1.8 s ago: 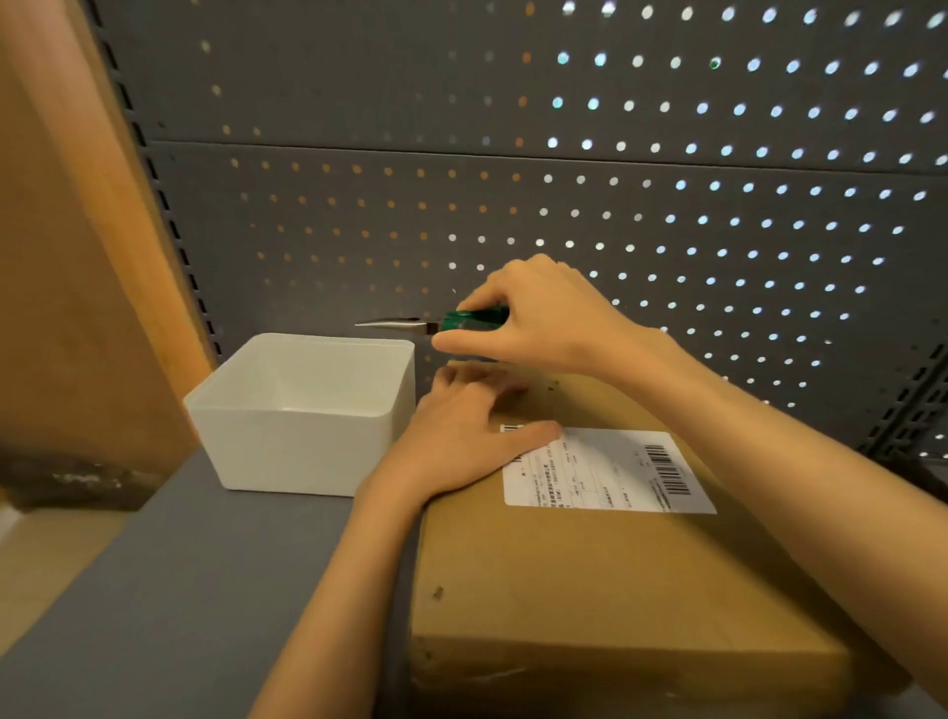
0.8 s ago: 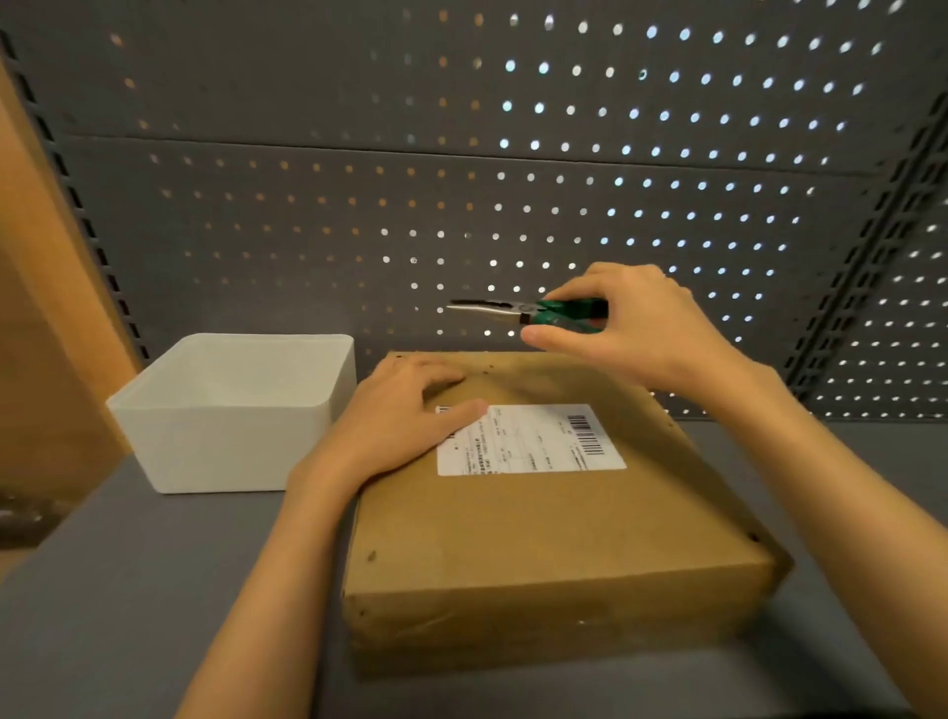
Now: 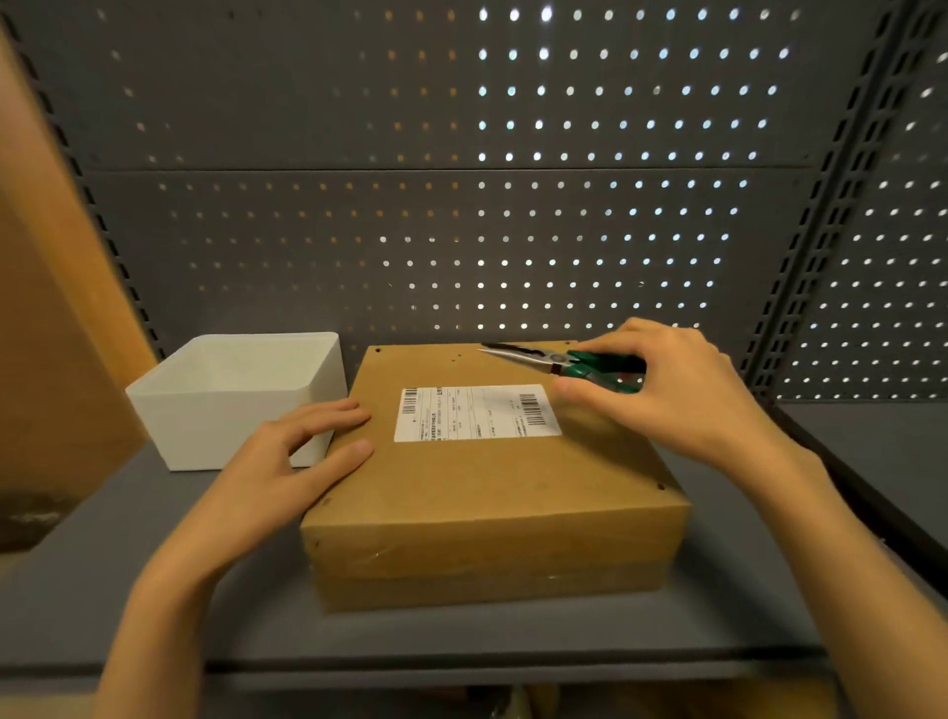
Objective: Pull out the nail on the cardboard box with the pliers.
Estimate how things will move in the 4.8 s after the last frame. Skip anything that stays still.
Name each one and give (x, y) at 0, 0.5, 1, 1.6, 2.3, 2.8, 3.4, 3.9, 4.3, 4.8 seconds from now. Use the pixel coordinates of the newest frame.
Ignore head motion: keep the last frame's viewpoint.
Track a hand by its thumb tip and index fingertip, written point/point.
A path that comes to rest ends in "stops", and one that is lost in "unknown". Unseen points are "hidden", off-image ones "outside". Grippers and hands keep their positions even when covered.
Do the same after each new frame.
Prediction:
green-handled needle-nose pliers: (567, 365) (683, 388) (694, 406) (691, 401) (684, 398) (686, 403) (683, 400) (685, 383) (683, 380) (634, 332)
small metal nail: hidden hidden (619, 397) (619, 397) (619, 397) (618, 396) (610, 397) (614, 374) (612, 368) (560, 318)
left hand: (375, 447)/(381, 399) (606, 425)/(591, 383) (636, 422)/(604, 389) (650, 428)/(619, 385) (651, 430)/(620, 385) (650, 429)/(618, 387) (645, 429)/(616, 390) (646, 429)/(618, 388) (645, 425)/(624, 381) (636, 408)/(617, 383)
right hand: (555, 380)/(562, 353) (674, 421)/(685, 390) (705, 432)/(690, 392) (703, 424)/(676, 381) (695, 415)/(669, 390) (691, 415)/(681, 397) (695, 415)/(672, 384) (704, 403)/(677, 387) (698, 402)/(675, 387) (648, 355)/(625, 339)

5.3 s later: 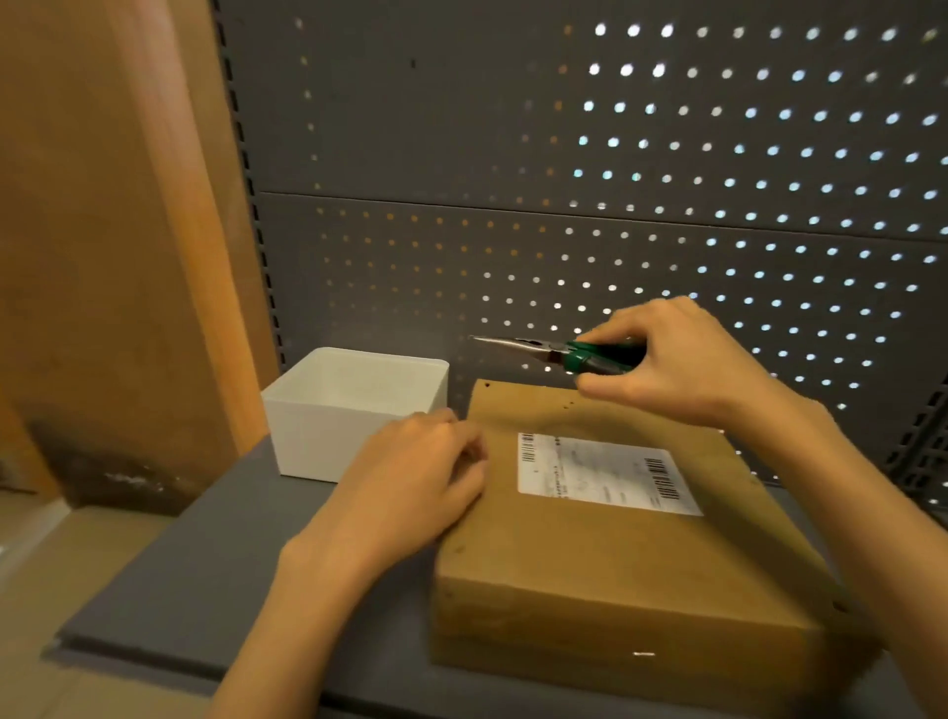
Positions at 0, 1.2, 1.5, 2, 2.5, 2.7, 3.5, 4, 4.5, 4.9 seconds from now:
green-handled needle-nose pliers: (567, 354) (399, 356) (572, 360) (879, 441) (853, 532) (854, 535) outside stops
cardboard box with white shipping label: (619, 526) (619, 526) (619, 526) (619, 526) (619, 526) (619, 526) (626, 543) (706, 399) (613, 348) (623, 328)
left hand: (494, 453)/(495, 449) (449, 429)/(460, 426) (546, 441)/(555, 436) (729, 498)/(719, 488) (741, 519)/(726, 507) (725, 513)/(713, 498) (543, 506)/(481, 482) (552, 493)/(471, 357) (492, 475)/(440, 379) (497, 465)/(452, 379)
right hand: (583, 379)/(562, 367) (465, 375)/(478, 354) (612, 381)/(626, 376) (839, 450)/(849, 416) (773, 524)/(778, 489) (774, 524)/(773, 492) (728, 515)/(720, 502) (858, 514)/(871, 380) (770, 521)/(914, 313) (784, 498)/(927, 270)

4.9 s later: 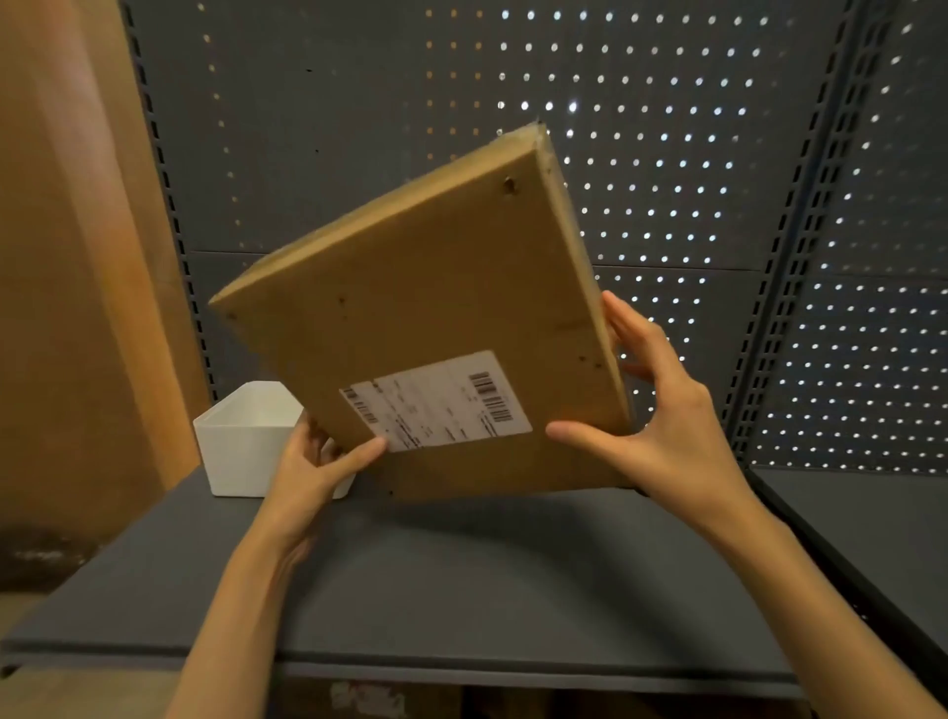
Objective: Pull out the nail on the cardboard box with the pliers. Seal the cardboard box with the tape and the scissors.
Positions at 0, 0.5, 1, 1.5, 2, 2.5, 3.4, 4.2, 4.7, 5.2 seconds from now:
cardboard box with white shipping label: (441, 334) (489, 324) (487, 395) (495, 382) (491, 463) (492, 495) (498, 485) stops
left hand: (386, 447)/(354, 388) (342, 346)/(357, 310) (324, 331)/(371, 363) (330, 339)/(372, 352) (354, 424)/(381, 446) (368, 462)/(395, 471) (932, 511)/(919, 501) outside outside outside
right hand: (546, 432)/(601, 288) (616, 354)/(617, 326) (639, 315)/(608, 354) (644, 313)/(607, 371) (614, 420)/(587, 429) (599, 471)/(589, 482) outside outside outside outside

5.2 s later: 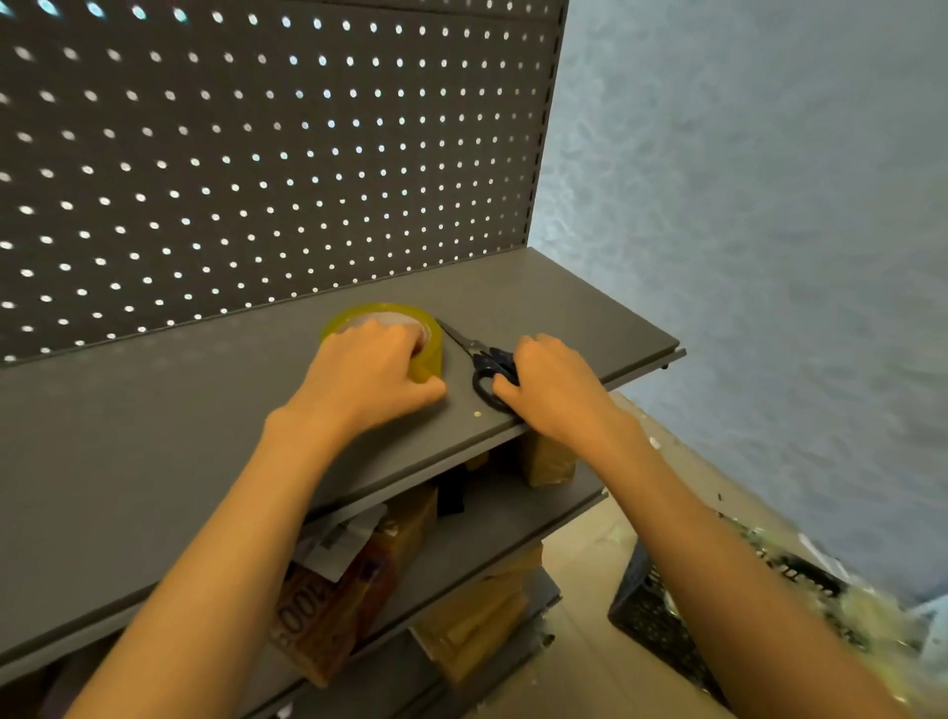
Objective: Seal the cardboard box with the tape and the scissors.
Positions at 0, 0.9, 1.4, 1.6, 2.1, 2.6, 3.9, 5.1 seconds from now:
yellowish roll of packing tape: (384, 344) outside hidden hidden hidden hidden hidden hidden
black-handled scissors: (490, 365) (175, 454) hidden hidden outside outside hidden hidden
left hand: (437, 374)/(403, 364) outside unknown
right hand: (494, 368)/(514, 368) (192, 461)/(227, 443) unknown

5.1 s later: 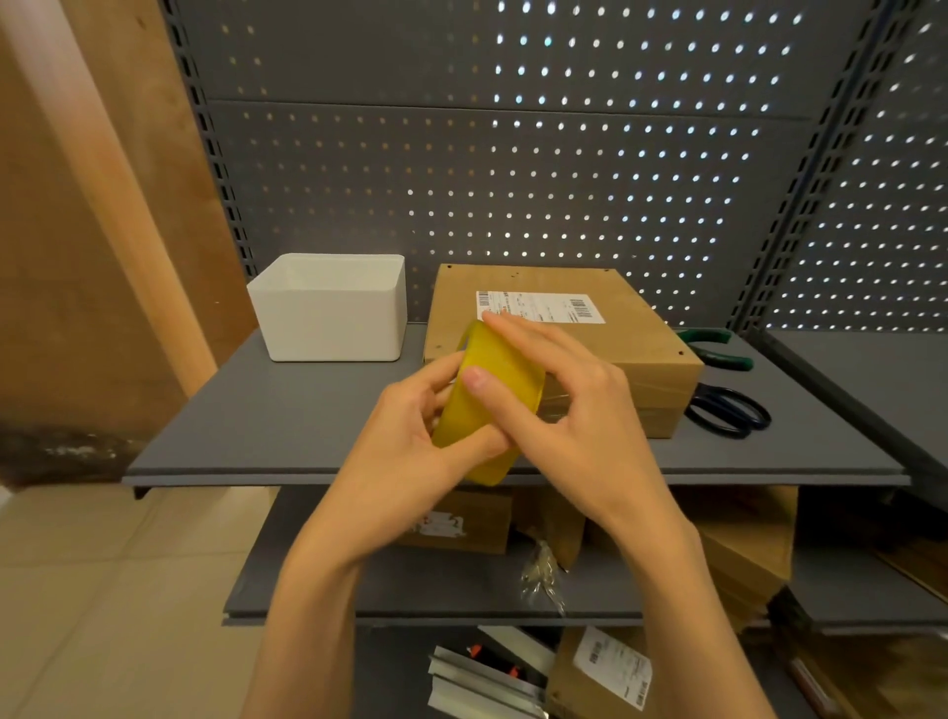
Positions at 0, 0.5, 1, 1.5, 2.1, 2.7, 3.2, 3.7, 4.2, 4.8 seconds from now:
yellowish roll of packing tape: (490, 400) (507, 404) (513, 413) (518, 406) (520, 413) (528, 419) (528, 423) (532, 422) (532, 436) (538, 428)
left hand: (525, 430)/(523, 356) (533, 432)/(533, 355) (547, 474)/(538, 361) (564, 448)/(548, 361) (549, 436)/(546, 360) (560, 439)/(550, 366) (569, 450)/(552, 362) (575, 452)/(555, 361) (571, 455)/(559, 378) (581, 458)/(560, 369)
right hand: (471, 374)/(479, 307) (513, 345)/(502, 314) (540, 327)/(512, 318) (547, 345)/(528, 319) (527, 341)/(519, 358) (550, 334)/(518, 352) (574, 329)/(548, 361) (586, 326)/(556, 367) (593, 324)/(559, 375) (605, 316)/(568, 366)

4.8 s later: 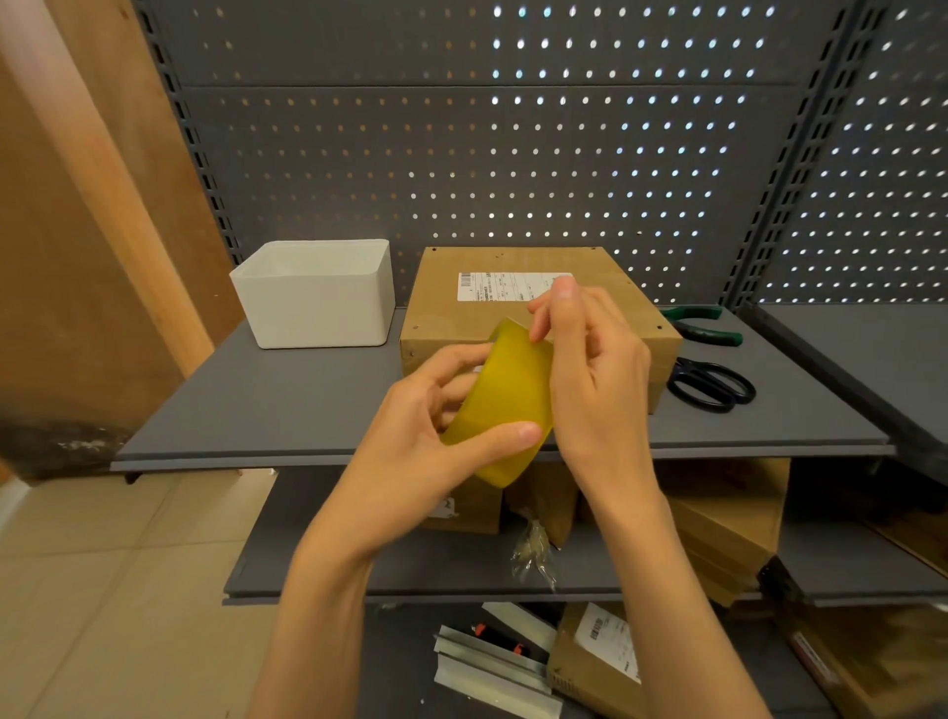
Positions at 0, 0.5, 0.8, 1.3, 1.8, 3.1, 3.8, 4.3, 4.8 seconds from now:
yellowish roll of packing tape: (501, 402) (498, 400) (487, 386) (471, 374) (474, 371) (484, 432) (417, 419) (419, 433) (425, 431)
left hand: (538, 429)/(523, 343) (537, 449)/(521, 361) (539, 433)/(528, 355) (518, 397)/(510, 333) (508, 388)/(495, 326) (525, 418)/(524, 377) (428, 360)/(442, 385) (433, 346)/(444, 387) (432, 347)/(447, 377)
right hand: (566, 288)/(531, 340) (563, 281)/(531, 333) (495, 285)/(501, 317) (470, 325)/(490, 335) (477, 354)/(471, 337) (508, 372)/(510, 363) (405, 278)/(405, 279) (397, 282)/(396, 279) (401, 293)/(403, 291)

